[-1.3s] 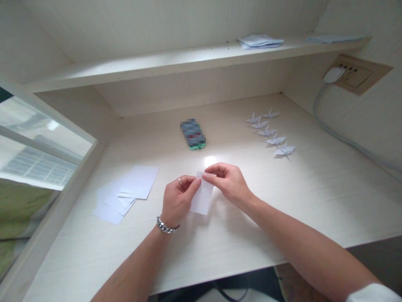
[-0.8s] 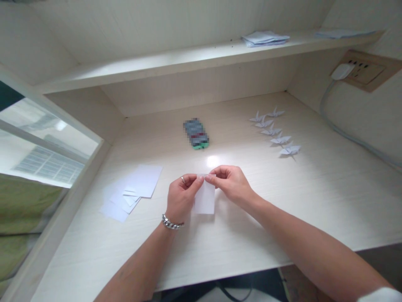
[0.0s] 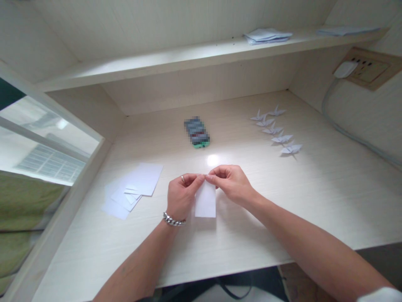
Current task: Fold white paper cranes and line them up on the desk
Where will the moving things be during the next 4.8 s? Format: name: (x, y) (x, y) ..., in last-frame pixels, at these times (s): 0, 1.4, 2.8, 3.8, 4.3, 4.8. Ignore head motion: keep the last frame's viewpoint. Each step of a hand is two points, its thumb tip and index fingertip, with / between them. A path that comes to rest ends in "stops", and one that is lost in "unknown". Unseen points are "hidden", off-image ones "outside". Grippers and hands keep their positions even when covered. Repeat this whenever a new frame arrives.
folded white paper: (205, 197) (206, 188) (210, 184) (205, 177) (208, 185) (207, 184)
left hand: (205, 177)/(204, 179) (198, 171)/(197, 174) (203, 174)/(201, 179) (198, 173)/(193, 172) (206, 176)/(202, 180) (205, 176)/(202, 178)
right hand: (206, 177)/(208, 182) (203, 174)/(206, 181) (207, 169)/(209, 179) (207, 174)/(209, 178) (208, 175)/(211, 181) (210, 172)/(213, 178)

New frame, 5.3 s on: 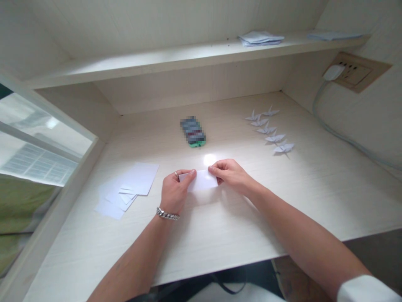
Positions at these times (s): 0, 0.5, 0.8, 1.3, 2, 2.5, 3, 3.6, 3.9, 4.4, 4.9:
folded white paper: (200, 179) (202, 179) (209, 188) (204, 178) (205, 183) (217, 178) (203, 176) (196, 192) (194, 199) (196, 198) (205, 194)
left hand: (197, 172)/(194, 174) (193, 170)/(192, 173) (201, 176)/(201, 180) (194, 171)/(192, 174) (200, 179)/(200, 181) (195, 180)/(196, 182) (201, 179)/(198, 176) (203, 180)/(202, 181) (199, 185)/(201, 182) (201, 184)/(202, 180) (211, 180)/(211, 175)
right hand: (207, 169)/(213, 179) (211, 168)/(213, 175) (209, 179)/(207, 183) (221, 170)/(219, 173) (210, 172)/(212, 177) (221, 163)/(222, 166) (209, 172)/(213, 174) (204, 180)/(205, 179) (205, 187)/(203, 183) (208, 185)/(205, 180) (215, 181)/(214, 176)

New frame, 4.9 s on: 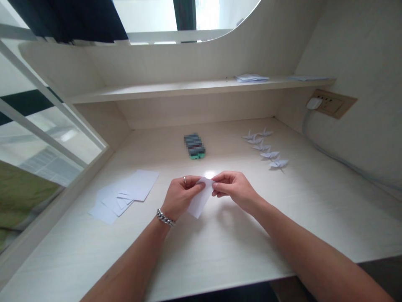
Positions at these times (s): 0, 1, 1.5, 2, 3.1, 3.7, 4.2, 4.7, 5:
left hand: (207, 184)/(207, 181) (205, 190)/(207, 188) (206, 191)/(207, 191) (207, 195)/(210, 196) (202, 186)/(206, 184) (204, 193)/(207, 186) (203, 190)/(207, 188) (207, 189)/(206, 192) (206, 190)/(205, 193)
right hand: (211, 185)/(210, 182) (214, 189)/(211, 185) (214, 189)/(211, 185) (213, 186)/(210, 188) (211, 190)/(207, 189) (208, 192)/(207, 191) (208, 192)/(206, 192) (209, 192)/(207, 189) (208, 192)/(207, 189)

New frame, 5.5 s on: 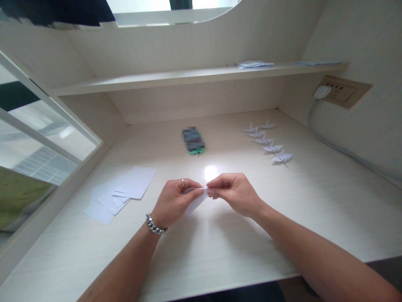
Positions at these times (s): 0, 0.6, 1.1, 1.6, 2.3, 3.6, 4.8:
right hand: (207, 193)/(207, 188) (209, 194)/(207, 189) (206, 189)/(205, 192) (205, 190)/(205, 191) (205, 188)/(209, 196) (206, 194)/(206, 194) (206, 189)/(212, 197)

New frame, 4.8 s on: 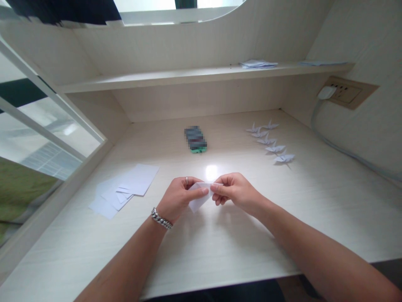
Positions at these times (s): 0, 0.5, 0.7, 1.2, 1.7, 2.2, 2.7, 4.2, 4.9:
folded white paper: (202, 196) (201, 198) (199, 194) (201, 196) (202, 197) (202, 198) (201, 196) (207, 197) (198, 189)
left hand: (211, 190)/(209, 192) (209, 186)/(207, 192) (206, 184)/(203, 188) (208, 185)/(205, 190) (209, 187)/(206, 194) (209, 186)/(206, 192) (200, 175)/(197, 187) (210, 188)/(209, 194) (199, 179)/(197, 183)
right hand: (208, 186)/(214, 195) (209, 187)/(212, 197) (217, 178)/(215, 187) (210, 185)/(212, 194) (209, 184)/(214, 197) (211, 189)/(212, 194) (212, 187)/(214, 193) (214, 191)/(214, 195) (217, 180)/(218, 185)

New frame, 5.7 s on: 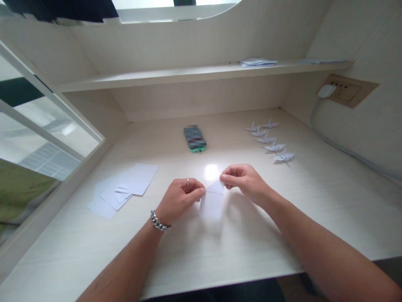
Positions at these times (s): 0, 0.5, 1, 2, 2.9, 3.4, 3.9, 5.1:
folded white paper: (212, 200) (209, 196) (206, 200) (214, 186) (207, 187) (205, 191) stops
left hand: (205, 191)/(205, 197) (208, 184)/(207, 190) (208, 188)/(206, 194) (207, 186)/(207, 184) (206, 185)/(204, 183) (202, 184)/(202, 180) (207, 188)/(207, 184) (209, 184)/(204, 182)
right hand: (219, 178)/(222, 183) (220, 177)/(222, 182) (222, 187)/(220, 190) (215, 179)/(221, 189) (213, 181)/(214, 182) (216, 184)/(211, 179) (210, 187)/(208, 188) (208, 186)/(207, 187)

